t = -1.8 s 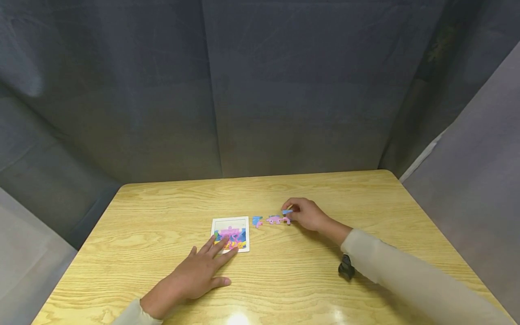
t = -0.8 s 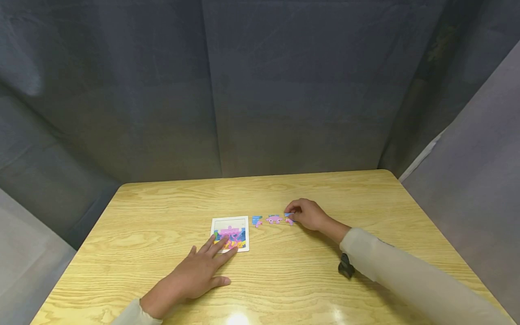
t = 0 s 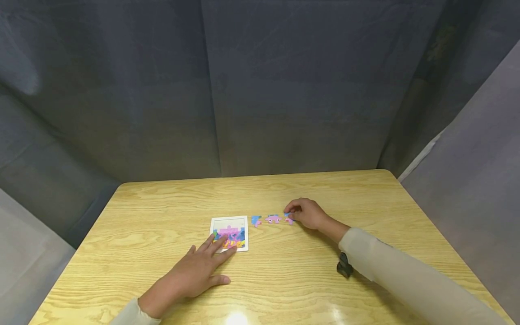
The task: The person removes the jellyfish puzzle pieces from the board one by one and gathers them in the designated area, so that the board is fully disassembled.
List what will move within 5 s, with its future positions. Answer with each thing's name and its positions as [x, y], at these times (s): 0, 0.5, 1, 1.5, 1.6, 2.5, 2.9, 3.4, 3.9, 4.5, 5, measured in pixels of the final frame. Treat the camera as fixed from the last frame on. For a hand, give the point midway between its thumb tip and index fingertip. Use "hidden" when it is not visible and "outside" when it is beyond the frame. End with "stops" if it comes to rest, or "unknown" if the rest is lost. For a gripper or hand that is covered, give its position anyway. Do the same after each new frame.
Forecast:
right hand: [295, 213] [295, 212] [295, 209] [289, 207] [286, 207] [263, 212] [254, 217] [242, 223] [233, 230] stops

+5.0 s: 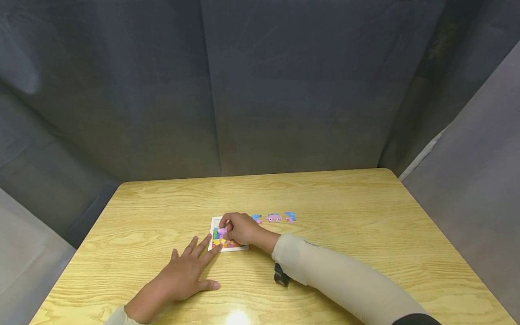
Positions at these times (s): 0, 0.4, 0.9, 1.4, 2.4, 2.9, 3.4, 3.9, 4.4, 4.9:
green and pink edge puzzle piece: [219, 233] [219, 233] [218, 232] [218, 232] [226, 232] [240, 231] [252, 232] [257, 234] stops
right hand: [232, 232] [231, 232] [231, 229] [231, 228] [238, 228] [252, 227] [264, 228] stops

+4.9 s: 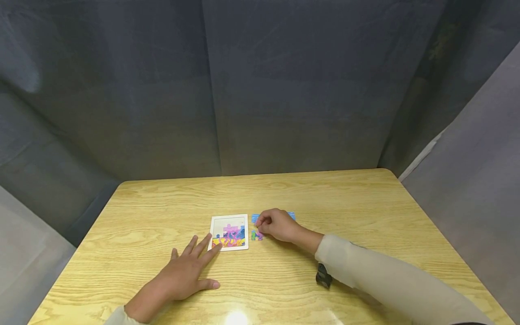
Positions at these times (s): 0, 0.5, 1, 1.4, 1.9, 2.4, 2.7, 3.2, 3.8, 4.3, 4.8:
right hand: [266, 227] [256, 228] [247, 227] [242, 229] [238, 230] [238, 230] [238, 229] [235, 228] [235, 226] [237, 224] [243, 222]

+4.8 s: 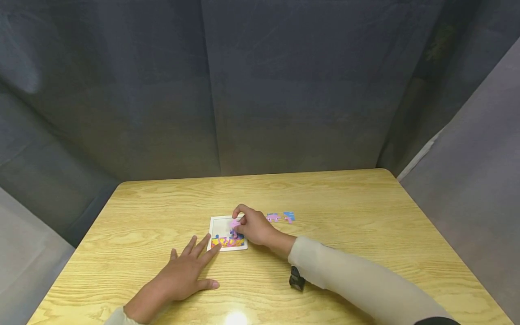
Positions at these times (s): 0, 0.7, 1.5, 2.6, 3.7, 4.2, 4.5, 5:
pink and purple center puzzle piece: [235, 227] [251, 227] [271, 226] [275, 233] stops
right hand: [242, 222] [257, 223] [278, 222] [281, 228] [271, 225] [259, 228] [253, 229] [249, 231]

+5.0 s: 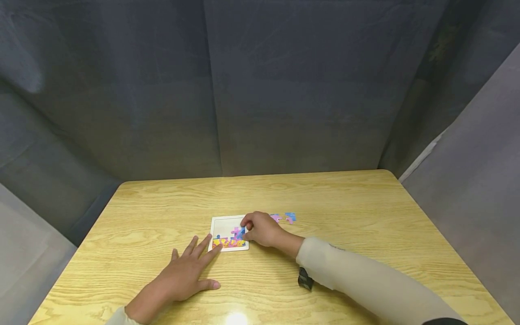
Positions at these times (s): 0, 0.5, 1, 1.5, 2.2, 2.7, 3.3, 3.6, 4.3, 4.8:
dark blue and pink edge puzzle piece: [240, 232] [240, 232] [239, 230] [240, 230] [243, 227] [259, 225] [277, 226] [285, 230] [292, 232] [292, 233]
right hand: [250, 232] [250, 232] [249, 229] [250, 227] [255, 224] [269, 224] [286, 224] [295, 226] [302, 228] [301, 229]

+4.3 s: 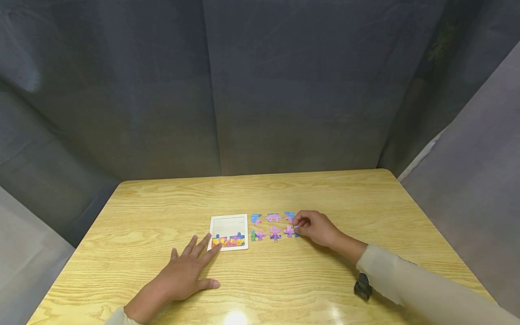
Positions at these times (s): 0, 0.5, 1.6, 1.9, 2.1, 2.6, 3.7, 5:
right hand: [301, 227] [301, 228] [300, 228] [299, 225] [294, 223] [267, 226] [231, 238] [227, 240]

